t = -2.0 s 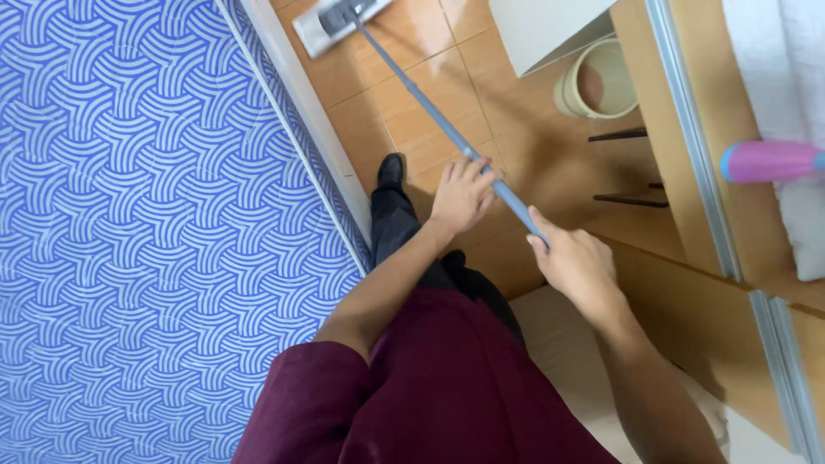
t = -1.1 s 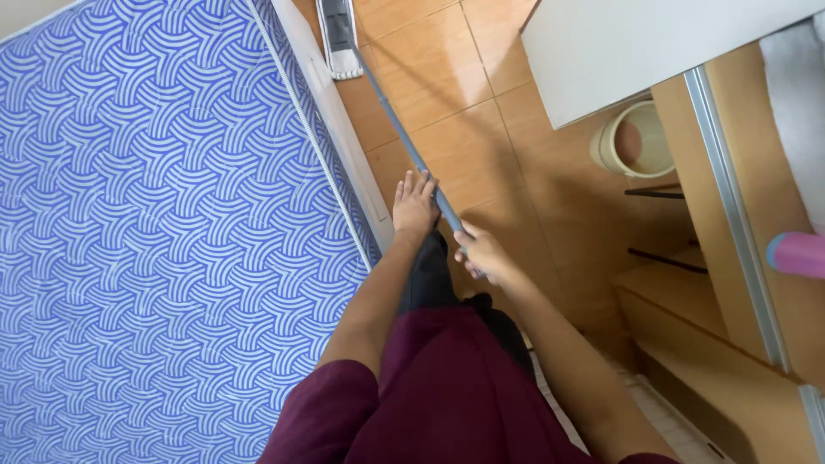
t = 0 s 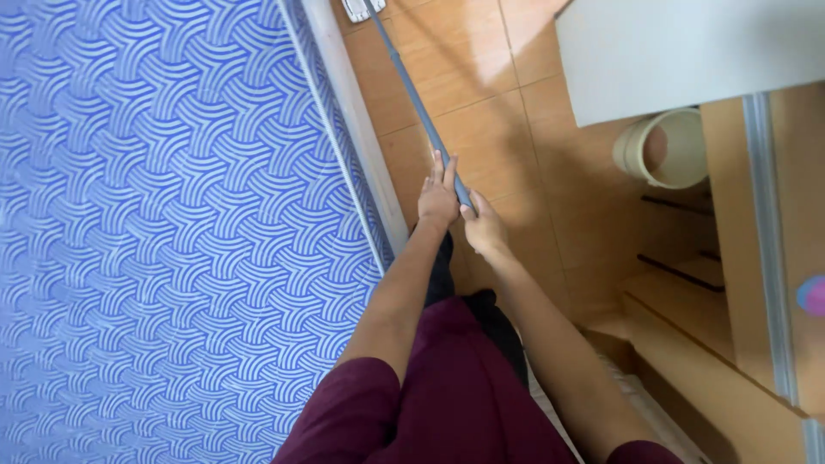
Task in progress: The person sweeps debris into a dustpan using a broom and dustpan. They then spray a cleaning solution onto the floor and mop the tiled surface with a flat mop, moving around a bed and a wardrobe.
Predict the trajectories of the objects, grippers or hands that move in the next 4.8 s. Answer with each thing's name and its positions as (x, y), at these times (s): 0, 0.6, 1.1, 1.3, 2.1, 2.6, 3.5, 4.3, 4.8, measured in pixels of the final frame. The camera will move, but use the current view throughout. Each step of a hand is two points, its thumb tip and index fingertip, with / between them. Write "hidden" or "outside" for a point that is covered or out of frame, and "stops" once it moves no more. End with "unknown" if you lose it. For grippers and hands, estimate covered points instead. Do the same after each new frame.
flat mop with gray handle: (396, 59) (503, 114) (454, 113) (541, 107) (467, 283) (485, 266) (423, 131) (597, 331) (663, 411)
left hand: (461, 184)/(453, 150) (533, 241)/(530, 223) (512, 236)/(516, 217) (567, 256)/(575, 237) (529, 370)/(533, 351) (528, 351)/(540, 338) (452, 217)/(458, 189) (589, 401)/(596, 393) outside
right hand: (462, 206)/(469, 187) (530, 281)/(537, 245) (530, 266)/(539, 247) (579, 297)/(584, 277) (567, 452)/(559, 417) (565, 428)/(560, 404) (475, 278)/(472, 263) outside outside

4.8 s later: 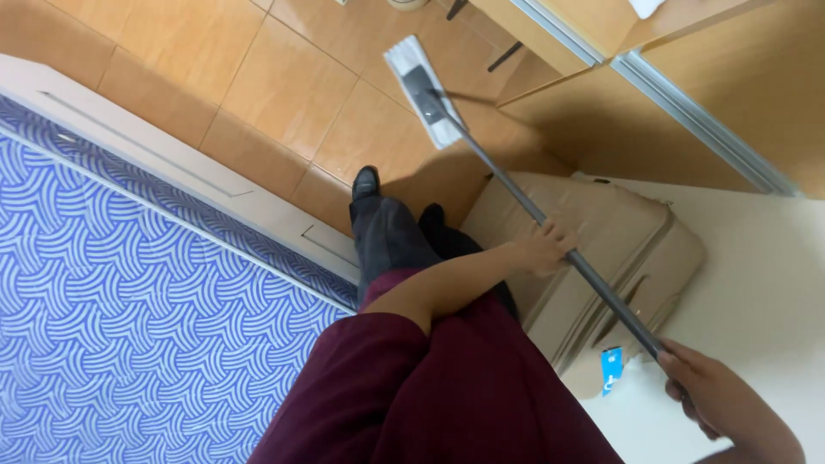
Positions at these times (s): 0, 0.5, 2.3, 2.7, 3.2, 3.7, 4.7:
flat mop with gray handle: (499, 173) (422, 155) (127, 35) (237, 89) (286, 114) (38, 25) (135, 27)
left hand: (569, 264)/(574, 245) (515, 212)/(517, 195) outside (189, 29)/(178, 40) (237, 69)/(230, 77) outside (130, 22)/(158, 15)
right hand: (656, 355)/(648, 351) (619, 275)/(608, 258) unknown

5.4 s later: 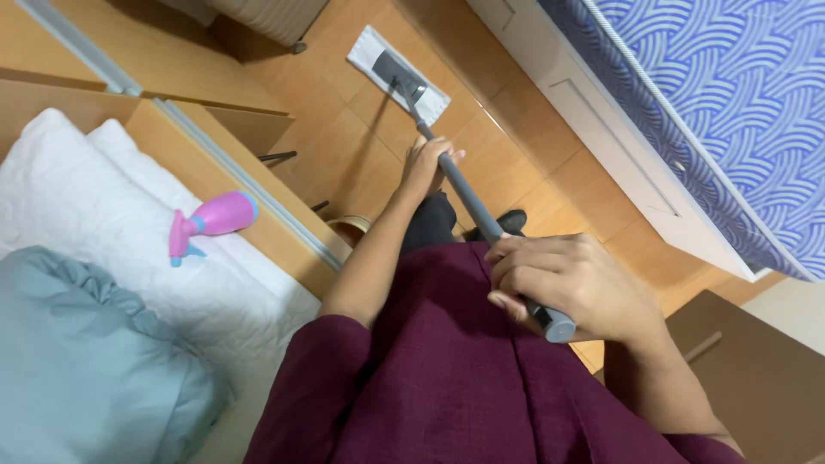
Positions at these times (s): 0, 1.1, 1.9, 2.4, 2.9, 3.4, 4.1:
flat mop with gray handle: (424, 129) (398, 41) (524, 104) (506, 60) (436, 71) (437, 125) (488, 127)
left hand: (464, 152)/(446, 159) (450, 87)/(438, 89) (559, 153)/(549, 153) (550, 114)/(534, 121) (481, 118)/(481, 117) (495, 165)/(485, 162) (547, 174)/(529, 176)
right hand: (495, 292)/(511, 287) (473, 185)/(483, 190) (649, 298)/(638, 311) (645, 219)/(625, 224) (563, 211)/(556, 225) (595, 269)/(589, 285) (648, 292)/(631, 298)

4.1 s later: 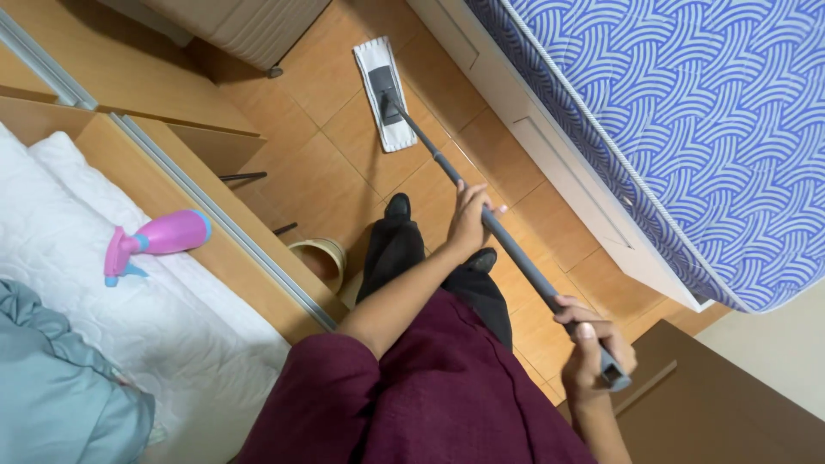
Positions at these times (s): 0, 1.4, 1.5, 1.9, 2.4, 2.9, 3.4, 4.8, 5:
flat mop with gray handle: (438, 157) (383, 165) (382, 184) (279, 141) (280, 172) (349, 190) (360, 233) (313, 237) (339, 231)
left hand: (498, 204)/(481, 205) (436, 193)/(422, 198) (440, 211)/(424, 215) (337, 187)/(331, 174) (360, 210)/(357, 210) (435, 233)/(431, 211) (442, 233)/(437, 227) (378, 230)/(374, 235) (410, 207)/(403, 214)
right hand: (579, 319)/(566, 325) (502, 292)/(503, 301) (515, 311)/(516, 321) (370, 245)/(373, 246) (384, 283)/(386, 284) (493, 308)/(493, 303) (534, 282)/(534, 289) (454, 283)/(459, 279) (508, 252)/(512, 244)

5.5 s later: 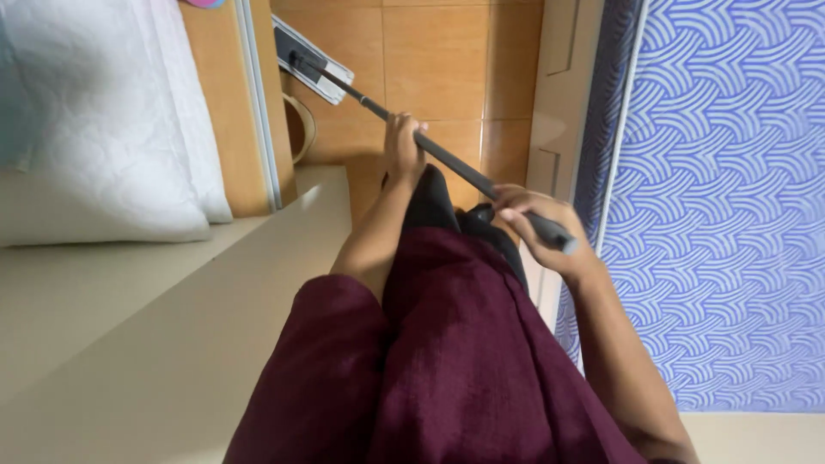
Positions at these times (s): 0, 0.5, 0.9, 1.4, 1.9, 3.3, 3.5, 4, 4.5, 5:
flat mop with gray handle: (365, 102) (382, 67) (374, 75) (365, 117) (526, 163) (406, 305) (424, 298) (412, 297) (434, 273) (462, 292)
left hand: (429, 129)/(424, 132) (449, 92)/(433, 99) (443, 93)/(430, 102) (439, 132)/(426, 141) (576, 176)/(563, 183) (466, 285)/(446, 289) (482, 280)/(462, 284) (451, 263)/(434, 272) (482, 262)/(467, 268) (507, 282)/(489, 288)
right hand: (509, 218)/(513, 223) (499, 216)/(508, 209) (487, 233)/(485, 223) (512, 253)/(512, 247) (724, 311)/(719, 323) outside outside outside outside outside

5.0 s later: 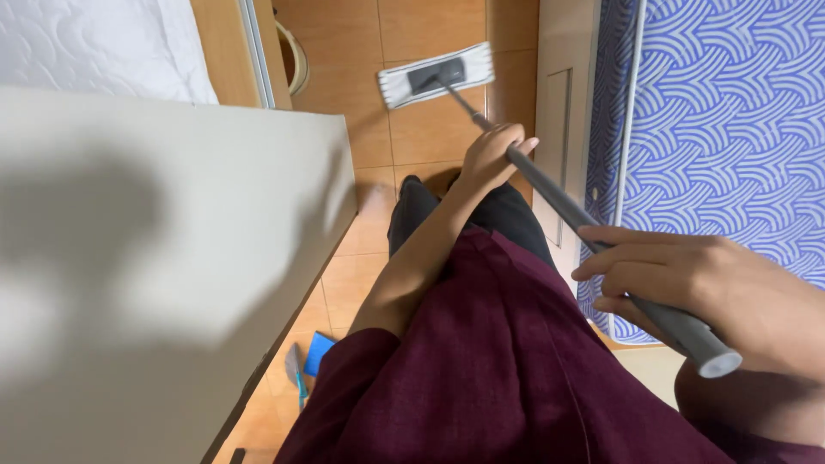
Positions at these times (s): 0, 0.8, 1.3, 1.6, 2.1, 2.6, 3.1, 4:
flat mop with gray handle: (481, 121) (522, 220) (543, 183) (529, 106) outside outside (593, 27) (605, 149)
left hand: (527, 142)/(508, 156) (562, 232)/(540, 231) (538, 220)/(548, 210) (548, 183)/(541, 174) (501, 47)/(501, 45) (572, 31)/(571, 30) (581, 144)/(580, 145) (585, 219)/(573, 209)
right hand: (609, 314)/(606, 302) (618, 435)/(607, 416) (618, 360)/(622, 359) (593, 287)/(598, 282) (532, 133)/(536, 120) (612, 87)/(623, 81) (616, 224)/(621, 223) (631, 345)/(633, 357)

